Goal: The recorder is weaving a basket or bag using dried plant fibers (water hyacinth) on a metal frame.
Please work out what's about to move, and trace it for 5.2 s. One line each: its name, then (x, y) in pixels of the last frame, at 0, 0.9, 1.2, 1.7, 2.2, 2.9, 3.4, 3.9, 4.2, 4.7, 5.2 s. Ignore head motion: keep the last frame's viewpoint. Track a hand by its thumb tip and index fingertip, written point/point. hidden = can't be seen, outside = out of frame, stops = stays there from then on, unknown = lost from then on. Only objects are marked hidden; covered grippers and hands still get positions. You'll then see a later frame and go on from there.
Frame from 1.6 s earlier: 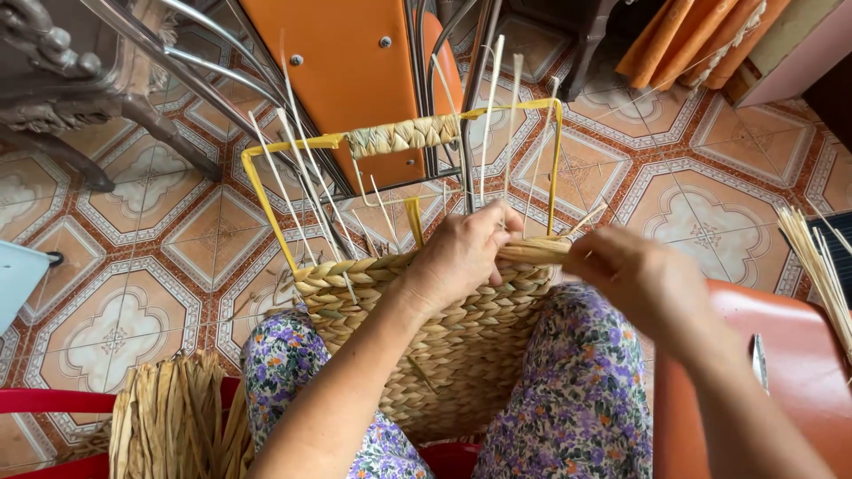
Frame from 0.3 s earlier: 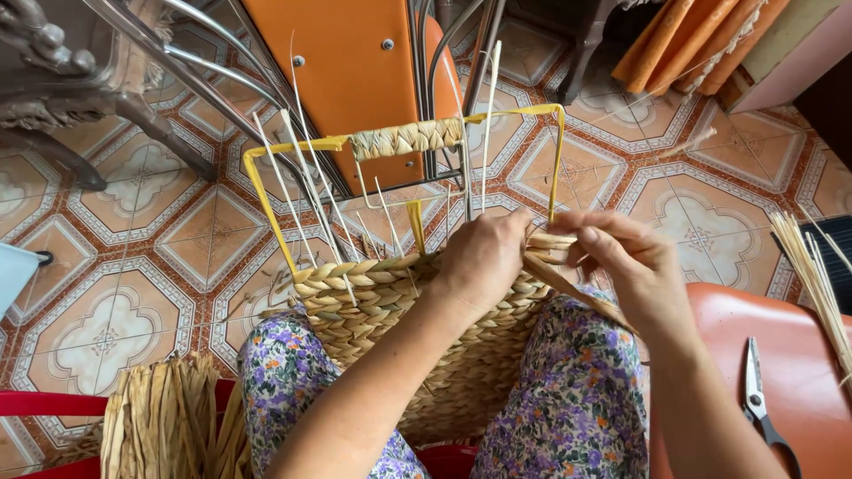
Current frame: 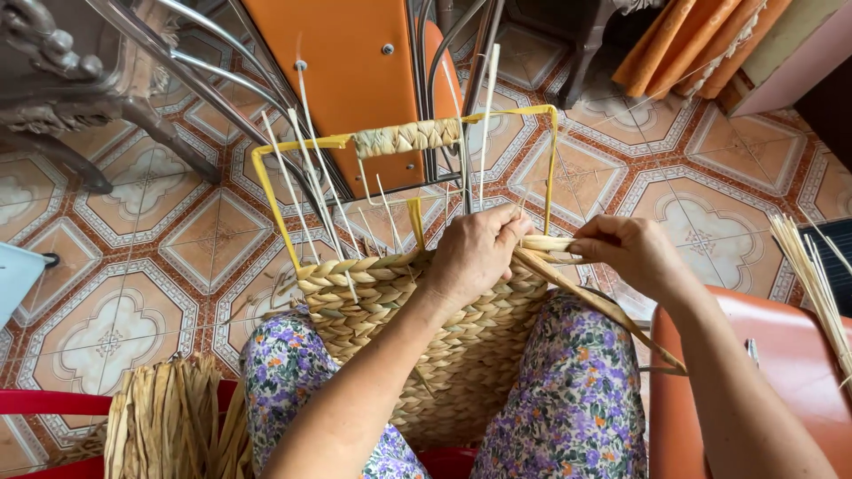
dried water hyacinth strand: (599, 306) (573, 224) (590, 188) (722, 150) (559, 155) (635, 181) (648, 176) (658, 245) (723, 182) (689, 313) (608, 348)
dried water hyacinth strand: (552, 245) (580, 253) (571, 259) (571, 261) (571, 264) (578, 270) (578, 270) (578, 270) (578, 270) (719, 240) (543, 172)
left hand: (526, 225)/(528, 232) (545, 236)/(537, 233) (545, 250)/(538, 248) (542, 219)/(539, 226) (546, 226)/(547, 223) (564, 234)/(575, 218) (569, 241)/(560, 236) (573, 233)/(568, 237) (563, 232)/(558, 228) (562, 223)/(558, 204) (533, 216)/(534, 199)
right hand: (577, 249)/(575, 240) (586, 232)/(586, 218) (570, 215)/(564, 201) (567, 208)/(558, 184) (586, 207)/(572, 201) (657, 205)/(635, 211) (678, 205)/(667, 197) (773, 230)/(722, 234) (663, 244)/(640, 212) (573, 239)/(570, 224) (547, 228)/(546, 202)

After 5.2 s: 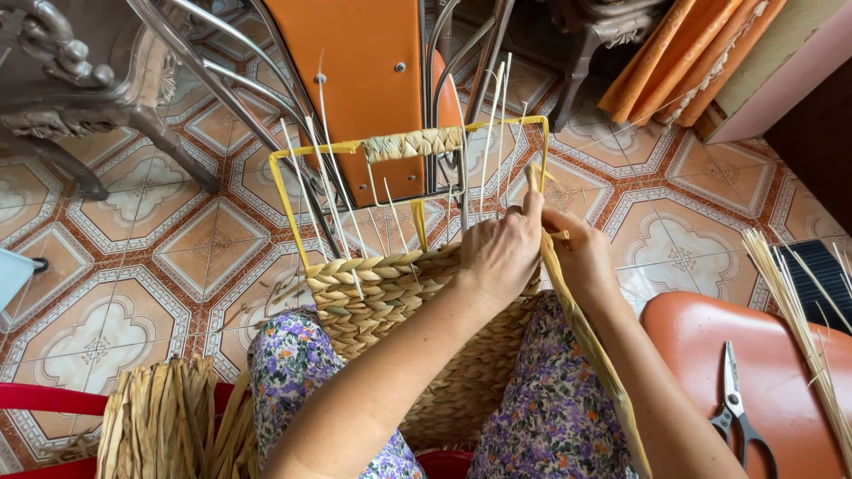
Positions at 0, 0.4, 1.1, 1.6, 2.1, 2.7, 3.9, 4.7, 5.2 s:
dried water hyacinth strand: (592, 346) (592, 348) (531, 357) (490, 354) (473, 351) (465, 359) hidden (379, 282) (444, 290)
dried water hyacinth strand: (535, 180) (505, 175) (475, 276) (437, 312) (667, 185) (339, 303) (337, 343) (317, 301) (411, 283)
left hand: (525, 221)/(526, 205) (534, 210)/(516, 212) (460, 293)/(475, 296) (491, 269)/(500, 262) (527, 228)/(513, 226) (494, 240)/(488, 234) (492, 239)/(484, 248) (510, 272)/(509, 258) (510, 229)/(507, 222)
right hand: (538, 233)/(537, 209) (535, 241)/(524, 227) (542, 257)/(530, 221) (523, 230)/(522, 224) (532, 223)/(526, 222) (524, 233)/(514, 222) (510, 246)/(508, 232) (511, 236)/(514, 230) (521, 229)/(515, 230)

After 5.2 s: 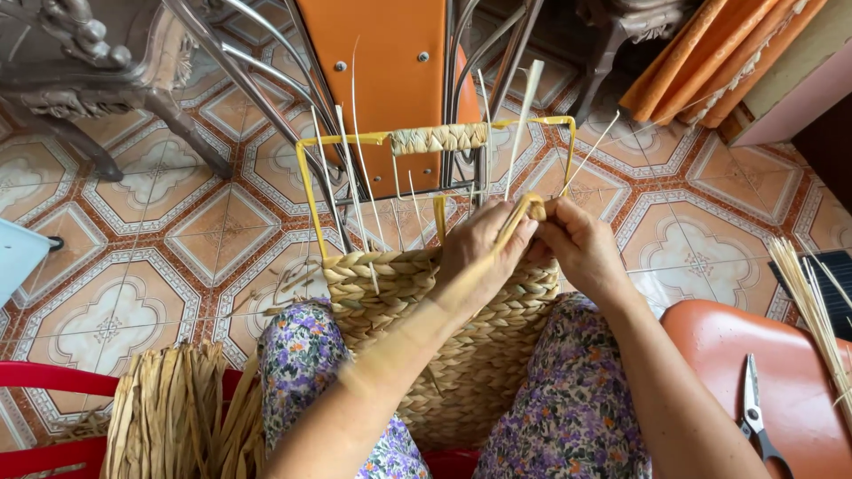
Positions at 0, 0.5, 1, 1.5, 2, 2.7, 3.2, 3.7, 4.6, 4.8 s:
dried water hyacinth strand: (459, 286) (437, 280) (369, 272) (360, 292) (505, 208) (462, 249) (352, 311) (385, 232) (342, 230) (329, 268)
dried water hyacinth strand: (427, 279) (504, 266) (498, 245) (474, 222) (333, 275) (344, 322) hidden hidden (452, 283) (471, 267)
left hand: (529, 226)/(526, 219) (498, 244)/(489, 220) (506, 287)/(502, 236) (502, 239)/(481, 225) (513, 214)/(514, 211) (468, 257)/(452, 222) (465, 275)/(472, 251) (424, 209)/(461, 234) (445, 248)/(437, 255) (469, 276)/(459, 245)
right hand: (539, 227)/(533, 226) (524, 230)/(518, 216) (539, 217)/(537, 206) (508, 238)/(510, 224) (527, 226)/(520, 223) (508, 234)/(503, 222) (532, 221)/(529, 219) (496, 239)/(496, 229) (490, 241)/(487, 230) (494, 229)/(494, 227)

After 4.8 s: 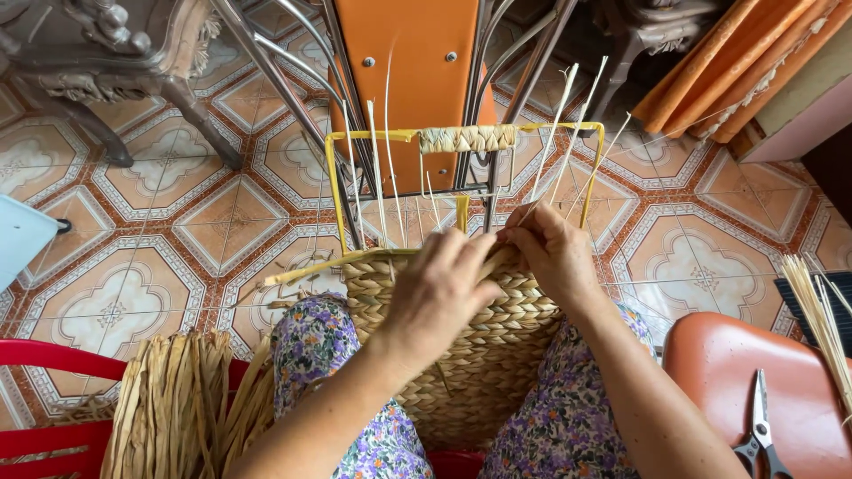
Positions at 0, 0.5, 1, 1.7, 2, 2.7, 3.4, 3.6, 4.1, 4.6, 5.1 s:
dried water hyacinth strand: (346, 258) (463, 248) (357, 297) (439, 316) (315, 350) (336, 347) (335, 336) stops
dried water hyacinth strand: (490, 266) (476, 248) (464, 231) (391, 259) (394, 275) (443, 137) (519, 149) (518, 148) (514, 183) (431, 240) (364, 284)
left hand: (487, 275)/(479, 244) (468, 259)/(463, 244) (497, 238)/(493, 234) (431, 264)/(432, 250) (460, 280)/(478, 244) (457, 269)/(447, 252) (465, 223)/(465, 223) (463, 224)/(455, 221) (472, 246)/(447, 235) (401, 286)/(405, 262) (373, 366)/(354, 346)
right hand: (512, 231)/(512, 229) (495, 255)/(494, 233) (511, 235)/(512, 230) (499, 241)/(497, 234) (518, 232)/(517, 230) (490, 239)/(498, 224) (486, 246)/(478, 239) (487, 245)/(478, 233) (483, 244)/(484, 227) (523, 227)/(515, 222) (536, 217)/(526, 213)

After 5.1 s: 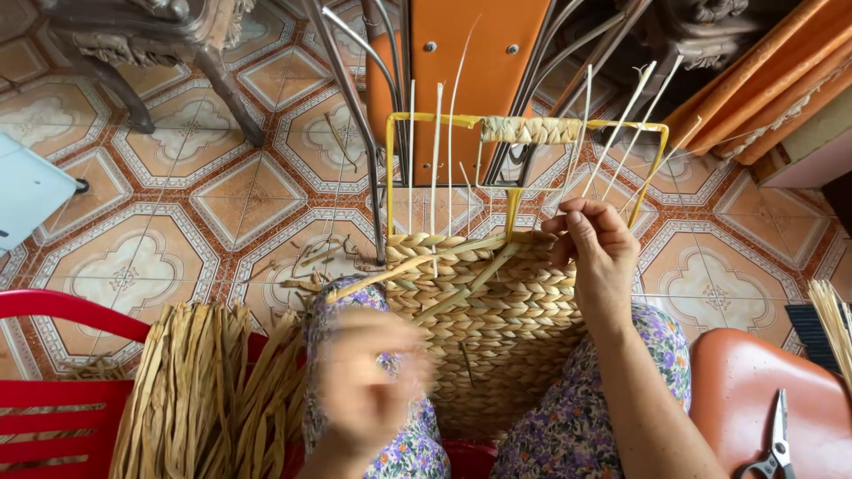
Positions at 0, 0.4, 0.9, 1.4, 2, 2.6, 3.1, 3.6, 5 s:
dried water hyacinth strand: (453, 299) (483, 251) (456, 206) (635, 197) (337, 288) (344, 256) (351, 255) (313, 257) (389, 290)
dried water hyacinth strand: (413, 263) (362, 274) (366, 292) (371, 308) hidden hidden (367, 309) (424, 179) (411, 235)
left hand: (416, 346)/(399, 324) (461, 259)/(465, 249) (484, 248)/(475, 238) (493, 230)/(489, 235) (441, 239)/(436, 235) (422, 245)/(418, 244) (469, 272)/(471, 231) (482, 265)/(456, 253) (202, 304)/(202, 299)
right hand: (574, 214)/(563, 210) (523, 259)/(514, 229) (511, 232)/(511, 224) (520, 230)/(521, 223) (493, 236)/(494, 221) (492, 231)/(505, 203) (500, 220)/(511, 209) (478, 233)/(482, 224) (504, 211)/(500, 209)

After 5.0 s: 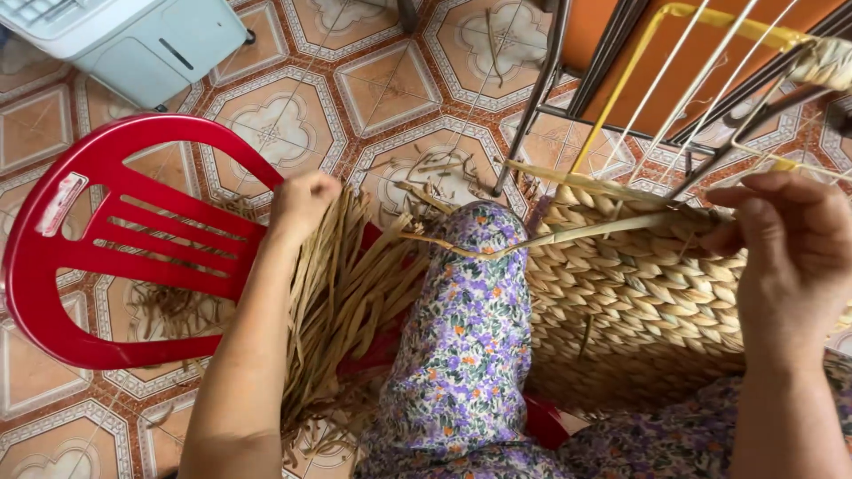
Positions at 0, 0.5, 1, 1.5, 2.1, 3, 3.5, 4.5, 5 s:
woven basket on yellow metal frame: (686, 286) (681, 282) (681, 290) (681, 293) (685, 292) (669, 294) (688, 299) (682, 294) (680, 294)
dried water hyacinth strand: (546, 239) (548, 239) (549, 242) (550, 244) (550, 242) (546, 244) (507, 213) (493, 211) (536, 199)
dried water hyacinth strand: (592, 186) (593, 184) (595, 188) (596, 188) (591, 188) (590, 192) (550, 186) (565, 183) (616, 102)
dried water hyacinth strand: hidden hidden hidden hidden (392, 258) (349, 133) (682, 231) hidden hidden
left hand: (336, 185)/(336, 180) (353, 217)/(342, 214) (353, 208)/(347, 204) (338, 191)/(338, 187) (399, 227)/(396, 218) outside (674, 232)/(684, 221) (609, 229)/(640, 207) (694, 216)/(652, 200)
right hand: (755, 196)/(752, 191) (752, 196)/(742, 197) (747, 207)/(736, 204) (748, 209)/(739, 205) (740, 210)/(728, 210) (737, 217)/(729, 202) (702, 238)/(714, 235) (703, 204)/(711, 200) (665, 208)/(676, 199)

